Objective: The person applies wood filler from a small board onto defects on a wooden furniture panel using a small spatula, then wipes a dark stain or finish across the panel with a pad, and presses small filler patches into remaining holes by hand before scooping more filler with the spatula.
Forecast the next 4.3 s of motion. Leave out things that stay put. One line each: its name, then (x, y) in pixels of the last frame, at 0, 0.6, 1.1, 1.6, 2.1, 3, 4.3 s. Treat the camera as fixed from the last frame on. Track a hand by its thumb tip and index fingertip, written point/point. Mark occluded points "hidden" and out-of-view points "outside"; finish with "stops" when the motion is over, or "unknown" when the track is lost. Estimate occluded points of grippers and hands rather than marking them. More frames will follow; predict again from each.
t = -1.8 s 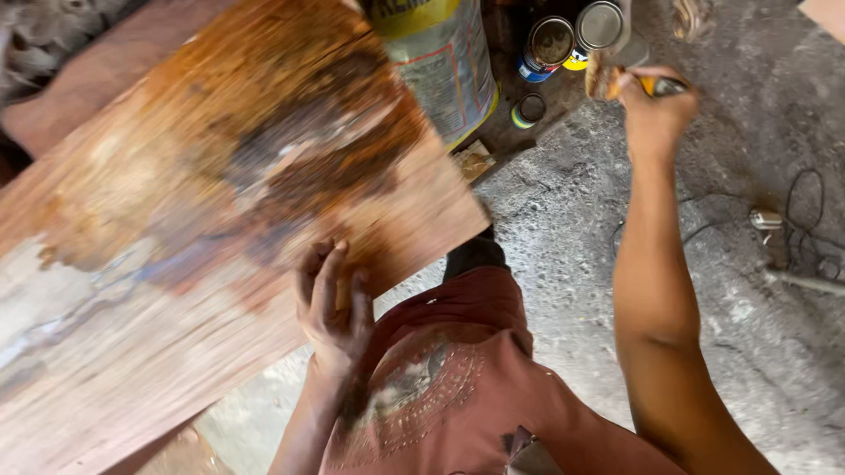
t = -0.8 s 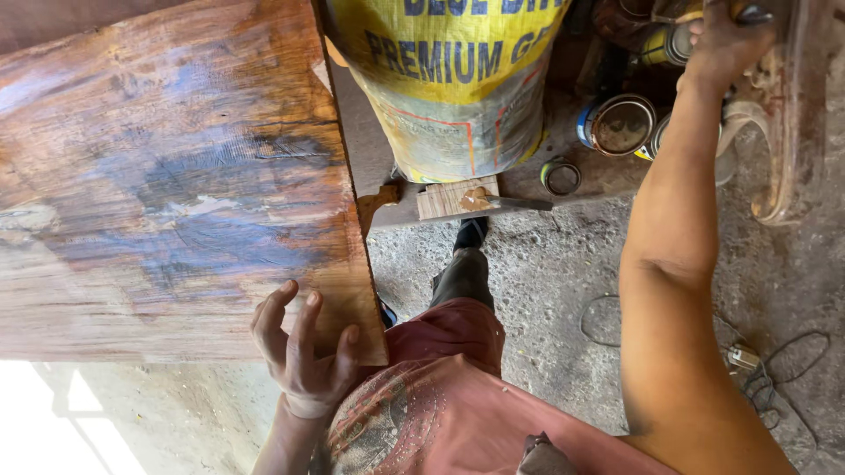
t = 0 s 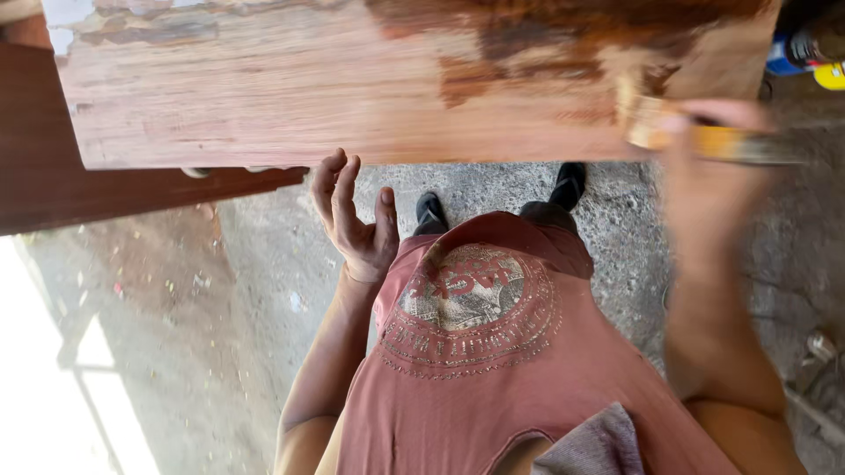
paintbrush with yellow and black handle: (689, 135) (527, 149) (431, 79) (623, 27) (811, 90) (466, 36) hidden
left hand: (384, 187)/(354, 160) (295, 183)/(262, 153) (336, 106)/(298, 64) (379, 106)/(350, 59) (390, 115)/(355, 66) (336, 118)/(291, 77) (267, 186)/(272, 193)
right hand: (660, 142)/(664, 140) (513, 140)/(516, 146) (460, 57)/(474, 70) (599, 21)/(618, 38) (785, 103)/(774, 105) (465, 22)/(469, 35) unknown

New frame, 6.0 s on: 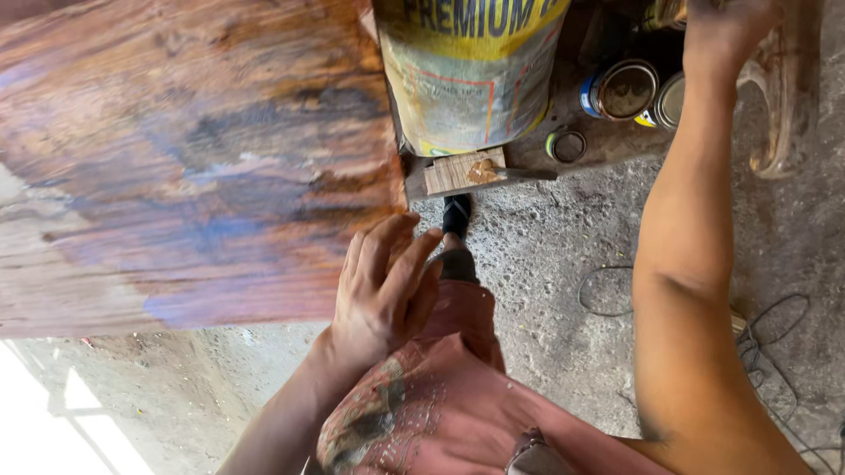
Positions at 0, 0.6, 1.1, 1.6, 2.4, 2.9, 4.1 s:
paintbrush with yellow and black handle: hidden hidden (702, 16) (522, 104) (158, 282) (39, 246) outside
left hand: (431, 266)/(431, 230) (462, 217)/(470, 174) (398, 259)/(399, 226) (165, 334)/(139, 327) outside outside outside

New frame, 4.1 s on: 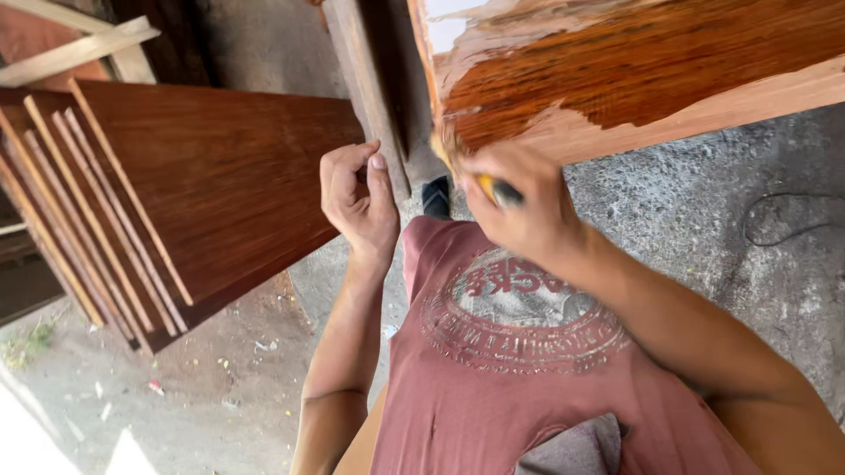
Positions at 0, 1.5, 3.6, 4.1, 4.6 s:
paintbrush with yellow and black handle: (475, 175) (765, 137) hidden hidden hidden
left hand: (373, 153)/(371, 151) (401, 141)/(370, 106) (446, 75)/(418, 35) (408, 93)/(381, 59) (389, 108)/(364, 80)
right hand: (481, 185)/(484, 179) (738, 120)/(733, 113) unknown

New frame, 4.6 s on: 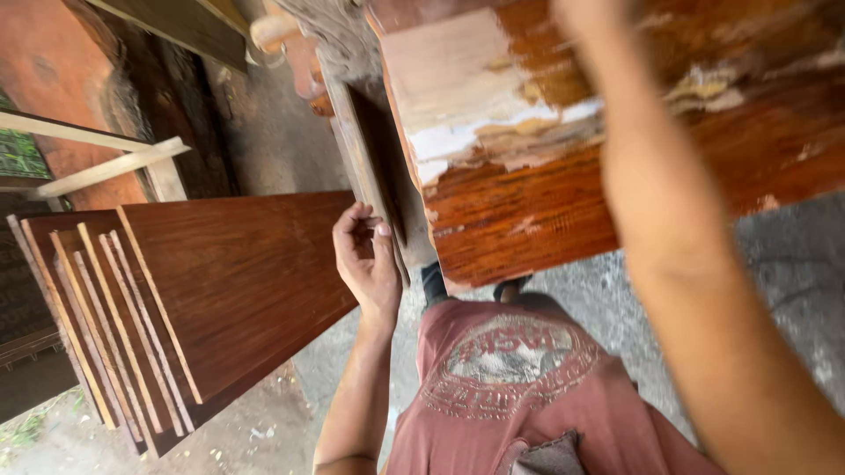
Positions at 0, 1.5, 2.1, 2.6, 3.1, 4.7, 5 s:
paintbrush with yellow and black handle: hidden (464, 48) (492, 85) (498, 141) hidden (497, 40) (480, 53)
left hand: (383, 224)/(362, 204) (373, 229)/(349, 211) (377, 228)/(355, 207) (371, 227)/(349, 207) (376, 229)/(355, 209) (366, 225)/(342, 206) (365, 231)/(340, 212)

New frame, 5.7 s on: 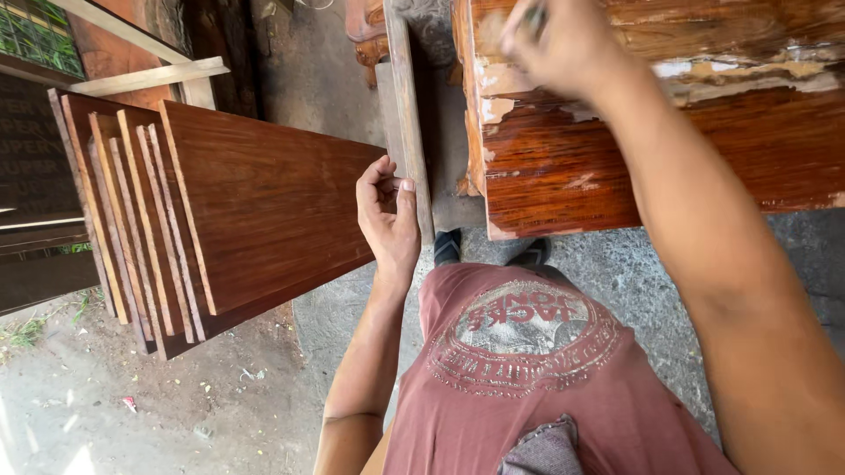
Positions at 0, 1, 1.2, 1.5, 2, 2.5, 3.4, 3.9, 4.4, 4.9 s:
paintbrush with yellow and black handle: (520, 26) (756, 70) (796, 77) outside outside outside outside outside outside outside
left hand: (406, 183)/(384, 162) (475, 174)/(459, 148) (510, 189)/(494, 165) (654, 233)/(655, 224) outside/(832, 279) outside outside outside outside outside

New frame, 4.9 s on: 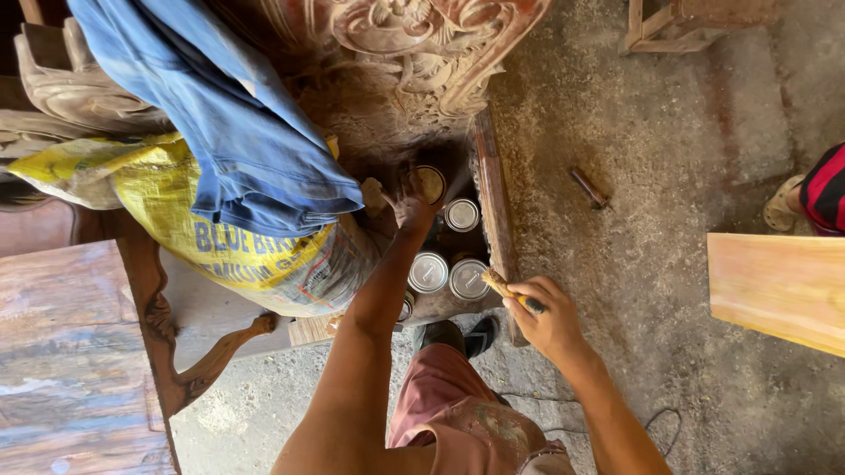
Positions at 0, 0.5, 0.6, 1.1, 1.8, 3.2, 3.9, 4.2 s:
paintbrush with yellow and black handle: (512, 292) (496, 267) (486, 259) (433, 190) (460, 197) hidden hidden hidden
left hand: (452, 196)/(410, 153) (467, 227)/(456, 230) (467, 250)/(481, 258) (430, 190)/(422, 194) (564, 208)/(557, 216) outside outside outside
right hand: (508, 302)/(512, 289) (492, 279)/(491, 259) (475, 278)/(480, 247) (530, 327)/(538, 288) (735, 295)/(746, 272) outside outside outside

